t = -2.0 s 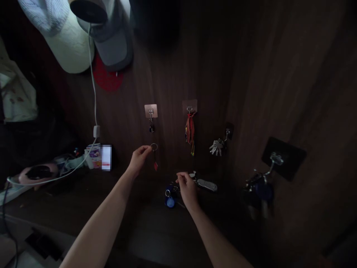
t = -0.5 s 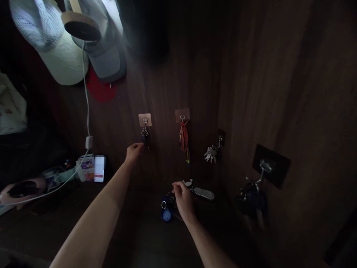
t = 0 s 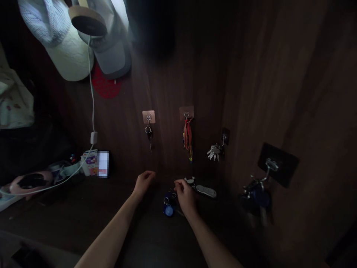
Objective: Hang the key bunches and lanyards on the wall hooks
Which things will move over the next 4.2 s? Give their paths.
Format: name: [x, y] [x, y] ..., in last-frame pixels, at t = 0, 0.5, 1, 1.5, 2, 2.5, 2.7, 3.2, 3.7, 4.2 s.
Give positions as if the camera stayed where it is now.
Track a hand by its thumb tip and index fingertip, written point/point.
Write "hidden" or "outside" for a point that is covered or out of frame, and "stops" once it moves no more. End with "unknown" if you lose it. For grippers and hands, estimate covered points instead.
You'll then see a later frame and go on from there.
key bunch with round light-blue fob: [168, 209] [168, 209] [168, 209] [158, 208] [145, 198] [138, 198] [135, 198] stops
key ring with dark-blue fob: [168, 197] [168, 197] [168, 197] [168, 197] [168, 197] [168, 197] [166, 196] [166, 197] [163, 193] [163, 193]
left hand: [156, 173]/[156, 175] [160, 193]/[162, 194] [163, 203]/[166, 200] [156, 196]/[154, 203] [144, 187]/[140, 191] [147, 189]/[150, 186] [156, 195]/[161, 191] [160, 196]/[163, 195] [161, 193]/[163, 190] [159, 192]/[161, 191]
right hand: [177, 183]/[174, 184] [179, 183]/[176, 184] [179, 185]/[176, 185] [178, 189]/[175, 188] [179, 198]/[173, 194] [176, 199]/[175, 199] [174, 198]/[171, 193] [171, 193]/[169, 195] [165, 189]/[165, 192] [165, 189]/[166, 193]

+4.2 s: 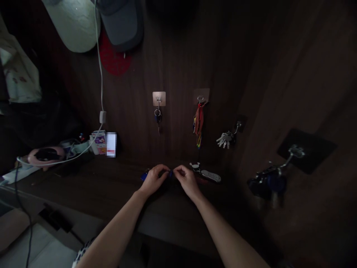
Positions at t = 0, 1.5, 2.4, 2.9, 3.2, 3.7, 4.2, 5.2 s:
key ring with dark-blue fob: [171, 173] [171, 172] [158, 166] [155, 162] [154, 141] [158, 115] [159, 113] [159, 117]
left hand: [167, 173]/[169, 172] [169, 172]/[170, 171] [158, 161]/[157, 167] [156, 158]/[155, 163] [153, 137]/[153, 142] [155, 108]/[155, 113] [155, 109]/[155, 113] [159, 150]/[157, 147]
right hand: [174, 170]/[174, 173] [174, 169]/[174, 172] [179, 175]/[178, 178] stops

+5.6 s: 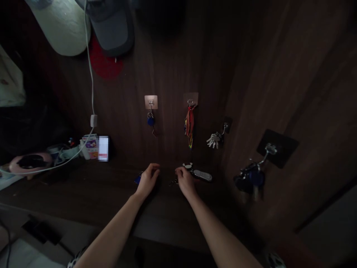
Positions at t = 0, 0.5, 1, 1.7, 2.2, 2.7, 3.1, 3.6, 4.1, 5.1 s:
metal clip keychain with reddish pendant: [173, 182] [180, 180] [171, 181] [166, 178] [165, 172] [161, 170] [155, 172] [150, 164] [146, 138] [147, 128]
left hand: [159, 170]/[160, 167] [172, 190]/[177, 183] [164, 181]/[167, 180] [164, 173]/[161, 164] [166, 173]/[167, 173] [161, 169]/[159, 171] [154, 164]/[153, 164] [150, 157]/[150, 159] [149, 130]/[148, 132] [151, 118]/[151, 123]
right hand: [178, 169]/[174, 172] [195, 163]/[193, 164] [190, 164]/[187, 165] [167, 174]/[166, 180] [169, 171]/[166, 175] [168, 171]/[165, 174] [175, 174]/[172, 176] stops

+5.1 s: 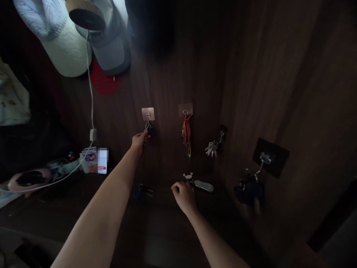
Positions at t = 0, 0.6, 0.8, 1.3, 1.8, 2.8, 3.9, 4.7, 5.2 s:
key bunch with round light-blue fob: [141, 192] [141, 192] [141, 192] [141, 192] [135, 197] [170, 202] [173, 210] [167, 204] [152, 180]
left hand: [148, 130]/[148, 134] [149, 149]/[149, 149] [150, 158]/[149, 156] [140, 172]/[139, 169] [131, 188]/[133, 185] [168, 194]/[170, 193] [164, 193]/[170, 193] [162, 191]/[163, 194] [149, 171]/[150, 173]
right hand: [175, 187]/[172, 191] [174, 187]/[172, 190] [174, 187]/[172, 190] [174, 187]/[172, 191] [174, 188]/[172, 191] [180, 193]/[174, 191] [178, 192]/[177, 195] [180, 189]/[179, 192] [179, 189]/[179, 194]

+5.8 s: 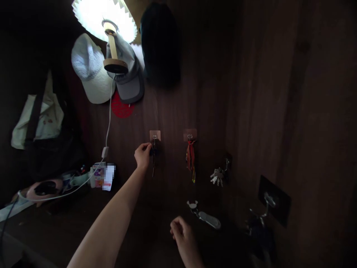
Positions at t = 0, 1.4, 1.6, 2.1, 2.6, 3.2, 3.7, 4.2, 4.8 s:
grey key fob with white and red charm: [205, 217] [205, 217] [205, 217] [205, 217] [201, 213] [173, 226] [168, 225] [163, 226] [151, 224]
left hand: [151, 145]/[151, 145] [145, 193]/[144, 189] [140, 203]/[139, 198] [137, 208]/[136, 204] [148, 217]/[150, 215] [155, 227]/[160, 223] [158, 234]/[162, 233] [153, 217]/[155, 219] [140, 207]/[147, 208]
right hand: [171, 221]/[171, 230] [169, 220]/[169, 227] [168, 220]/[168, 228] [170, 214]/[170, 221] [206, 218]/[204, 209] [174, 240]/[169, 222] [170, 234]/[168, 221] [172, 226]/[170, 223] [179, 224]/[175, 224]

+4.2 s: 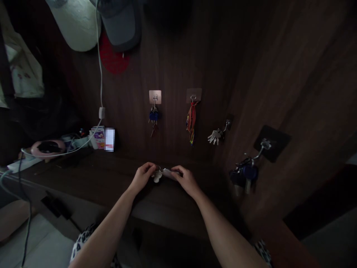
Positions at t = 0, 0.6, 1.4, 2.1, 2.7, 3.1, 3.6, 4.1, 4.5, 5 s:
grey key fob with white and red charm: [163, 174] [154, 173] [153, 173] [173, 186] [201, 168] [203, 169] [217, 170] [220, 171] [229, 179] [229, 177]
left hand: [156, 166]/[157, 169] [144, 160]/[150, 161] [148, 161]/[151, 158] [174, 169]/[175, 170] [170, 168]/[170, 169] stops
right hand: [172, 172]/[170, 171] [178, 171]/[174, 172] [189, 179]/[186, 176] [178, 171]/[177, 173] [203, 160]/[203, 162] [216, 159]/[212, 157] [241, 159]/[232, 149] [246, 160]/[241, 150] [235, 164]/[230, 156] [201, 163]/[202, 159]

